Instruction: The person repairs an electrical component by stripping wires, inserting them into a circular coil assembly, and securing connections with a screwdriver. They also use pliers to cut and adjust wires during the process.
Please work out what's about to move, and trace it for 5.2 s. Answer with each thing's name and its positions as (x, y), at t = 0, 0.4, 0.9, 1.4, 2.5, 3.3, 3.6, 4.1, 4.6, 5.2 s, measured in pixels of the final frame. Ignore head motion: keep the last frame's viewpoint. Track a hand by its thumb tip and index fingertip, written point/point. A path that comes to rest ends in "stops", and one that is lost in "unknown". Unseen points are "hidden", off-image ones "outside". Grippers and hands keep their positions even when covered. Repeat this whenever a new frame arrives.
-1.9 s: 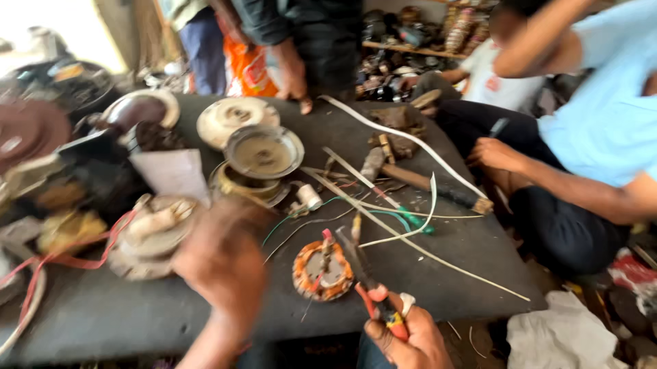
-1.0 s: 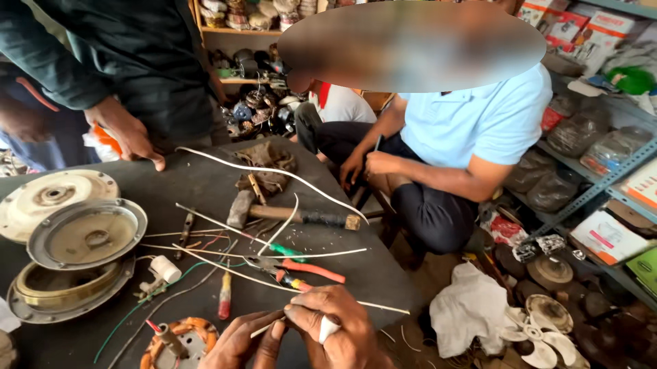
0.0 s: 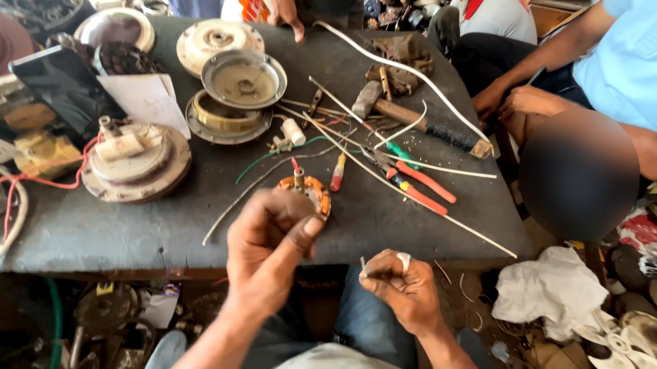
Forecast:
short white insulation sleeve: (363, 264) (355, 274) (330, 284) (367, 266) (356, 220) (352, 217) (351, 218) (348, 226) (346, 224) (339, 211)
left hand: (316, 225)/(305, 220) (355, 290)/(349, 285) (316, 284)/(315, 282) (275, 238)/(296, 222) (309, 223)/(311, 207) (309, 220)/(310, 205) (311, 220)/(311, 206) (313, 221)/(312, 207) (312, 221)/(312, 205) (299, 221)/(295, 198)
right hand: (364, 280)/(365, 275) (355, 295)/(358, 288) (337, 298)/(341, 269) (358, 272)/(362, 265) (346, 222)/(347, 215) (344, 220)/(344, 213) (341, 221)/(342, 214) (334, 227)/(340, 220) (330, 224)/(336, 216) (331, 217)/(333, 209)

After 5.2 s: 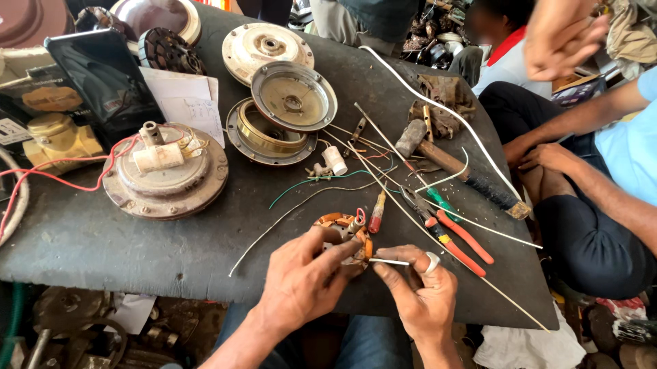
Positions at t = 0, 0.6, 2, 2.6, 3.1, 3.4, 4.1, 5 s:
round copper coil stator: (341, 241) (342, 245) (348, 244) (355, 254) (373, 269) (367, 268) (365, 265) (361, 266)
short white insulation sleeve: (389, 261) (380, 265) (355, 261) (346, 267) (369, 300) (369, 295) (374, 311) hidden
left hand: (353, 270)/(356, 247) (338, 266)/(349, 249) (348, 279)/(362, 252) (362, 245)/(364, 222) (365, 275)/(375, 249) (345, 309)/(362, 279) (366, 315)/(368, 299) (371, 298)/(377, 280)
right hand: (379, 267)/(383, 258) (368, 265)/(374, 259) (365, 267)/(374, 261) (396, 285)/(396, 277) (401, 302)/(407, 278) (386, 300)/(399, 278) (398, 283)/(393, 267) (392, 287)/(395, 281)

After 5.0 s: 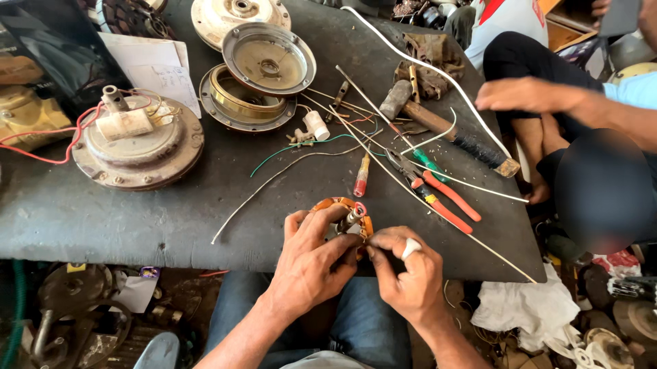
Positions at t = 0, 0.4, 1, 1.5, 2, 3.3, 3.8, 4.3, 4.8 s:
right hand: (375, 246)/(377, 240) (378, 243)/(373, 238) (380, 243)/(375, 233) (374, 239)/(372, 234) (378, 252)/(374, 242) (368, 247)/(365, 253) (371, 242)/(366, 253) (379, 242)/(374, 243) (380, 239)/(379, 235)

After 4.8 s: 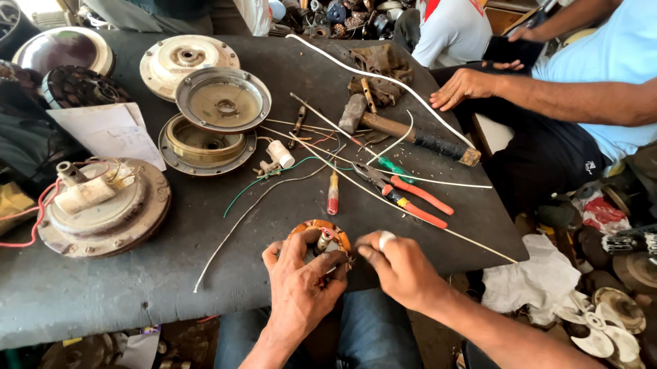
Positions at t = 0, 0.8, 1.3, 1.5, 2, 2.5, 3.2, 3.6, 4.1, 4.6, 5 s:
round copper coil stator: (319, 248) (321, 247) (319, 248) (320, 248) (317, 250) (324, 243) (312, 243) (343, 239) (320, 251) (317, 256) (319, 257)
left hand: (345, 273)/(343, 255) (345, 274)/(344, 254) (344, 272)/(344, 254) (345, 272)/(343, 254) (344, 276)/(342, 255) (340, 275)/(338, 253) (313, 238)/(316, 219) (360, 271)/(357, 246) (316, 283)/(311, 247) (314, 274)/(312, 227) (313, 267)/(314, 230)
right hand: (363, 250)/(361, 246) (355, 263)/(354, 266) (358, 255)/(356, 268) (368, 264)/(364, 256) (365, 275)/(361, 265) (367, 272)/(362, 261) (359, 261)/(363, 250) (365, 240)/(374, 249) (369, 265)/(374, 241) (339, 263)/(337, 258) (328, 252)/(336, 241)

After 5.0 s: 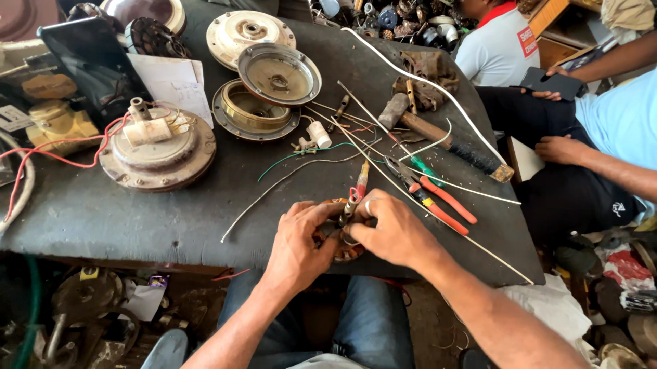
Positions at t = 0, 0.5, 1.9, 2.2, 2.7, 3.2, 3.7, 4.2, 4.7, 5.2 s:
left hand: (336, 238)/(343, 204) (331, 234)/(342, 206) (336, 238)/(335, 224) (332, 230)/(328, 219) (332, 231)/(330, 219) (329, 230)/(326, 215) (337, 253)/(343, 234) (336, 241)/(336, 228) (335, 242)/(339, 219) (336, 238)/(335, 226)
right hand: (350, 228)/(358, 220) (349, 234)/(351, 230) (362, 239)/(354, 227) (378, 247)/(376, 239) (374, 252)/(370, 232) (363, 246)/(355, 236) (355, 259)/(355, 237) (357, 244)/(358, 237) (350, 244)/(356, 230) (346, 237)/(352, 233)

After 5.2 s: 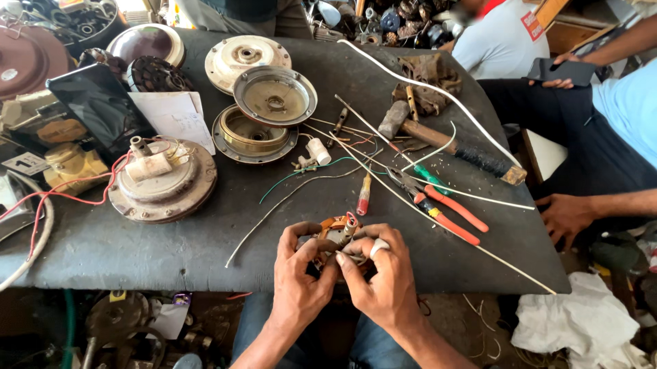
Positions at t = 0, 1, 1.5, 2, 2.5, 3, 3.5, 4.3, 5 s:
short white insulation sleeve: (347, 255) (354, 259) (348, 257) (342, 256) (337, 252) (346, 256) (338, 240) (343, 236) (352, 236)
left hand: (334, 258)/(332, 246) (330, 260)/(332, 248) (330, 259)/(328, 247) (332, 262)/(335, 241) (332, 256)/(335, 248) (336, 253)/(337, 244) (329, 242)/(325, 233) (333, 245)/(330, 232) (339, 245)/(331, 234)
right hand: (342, 257)/(349, 253) (337, 253)/(353, 250) (338, 257)/(349, 251) (356, 264)/(353, 250) (362, 263)/(355, 252) (359, 257)/(353, 246) (345, 251)/(353, 245) (353, 244)/(356, 234) (365, 244)/(370, 233)

